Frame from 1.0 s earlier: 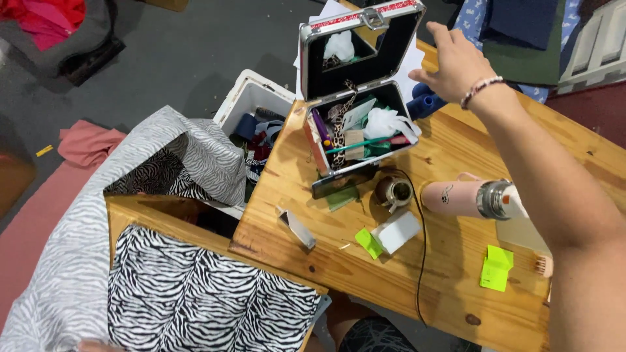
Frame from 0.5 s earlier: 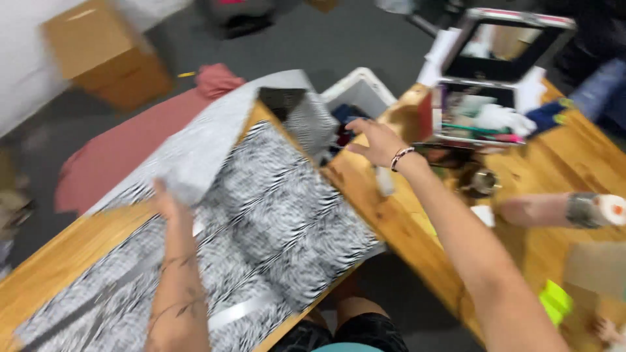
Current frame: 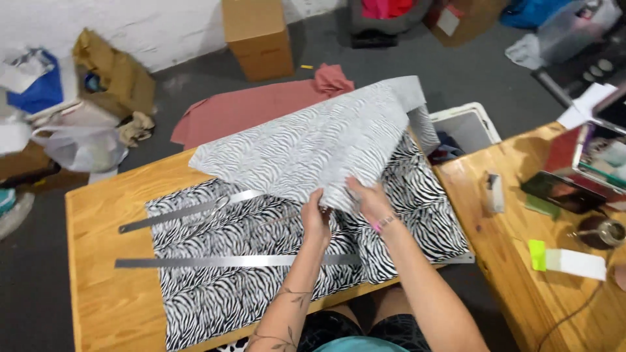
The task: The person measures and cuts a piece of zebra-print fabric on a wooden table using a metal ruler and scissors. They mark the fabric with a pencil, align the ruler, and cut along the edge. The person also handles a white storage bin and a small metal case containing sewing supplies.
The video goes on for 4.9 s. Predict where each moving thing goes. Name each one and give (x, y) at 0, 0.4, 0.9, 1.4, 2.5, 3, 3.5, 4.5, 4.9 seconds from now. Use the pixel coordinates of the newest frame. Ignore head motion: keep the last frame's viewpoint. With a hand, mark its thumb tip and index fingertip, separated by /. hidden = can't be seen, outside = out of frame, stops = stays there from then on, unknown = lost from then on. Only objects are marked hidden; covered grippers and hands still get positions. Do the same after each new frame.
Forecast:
zebra-print fabric sheet with pale reverse side: (313, 142) (340, 168) (254, 138) (168, 208) (300, 225) (285, 210) (267, 205) (241, 228) (215, 232)
left hand: (321, 179)/(321, 185) (237, 176)/(243, 176) (101, 171)/(111, 152) outside outside/(214, 348) (190, 184)/(173, 188) (161, 179)/(154, 185) (299, 327)/(291, 285) (233, 295)/(245, 309)
right hand: (346, 174)/(352, 167) (416, 216)/(419, 195) (312, 163)/(332, 152) (268, 212)/(271, 210) (415, 253)/(437, 247) (363, 176)/(381, 170) (343, 169)/(357, 165) (309, 228)/(317, 219) (299, 232)/(296, 221)

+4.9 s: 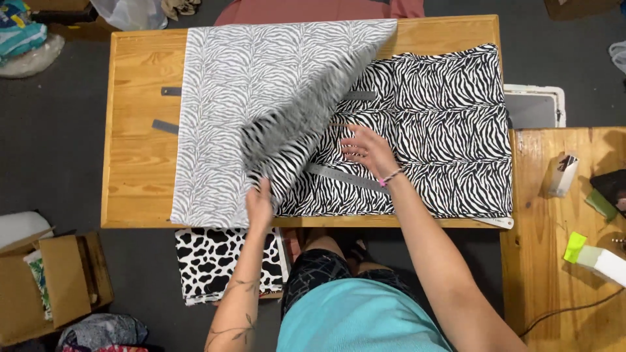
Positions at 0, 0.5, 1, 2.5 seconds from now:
zebra-print fabric sheet with pale reverse side: (264, 112) (239, 110) (234, 101) (266, 100)
long metal ruler: (333, 174) (322, 177) (292, 196) (318, 147)
left hand: (266, 180)/(273, 198) (229, 179)/(233, 162) (228, 169)/(233, 145) (316, 189)/(323, 176)
right hand: (352, 139)/(349, 129) (336, 188)/(339, 175) (294, 207)/(292, 192) (320, 156)/(320, 143)

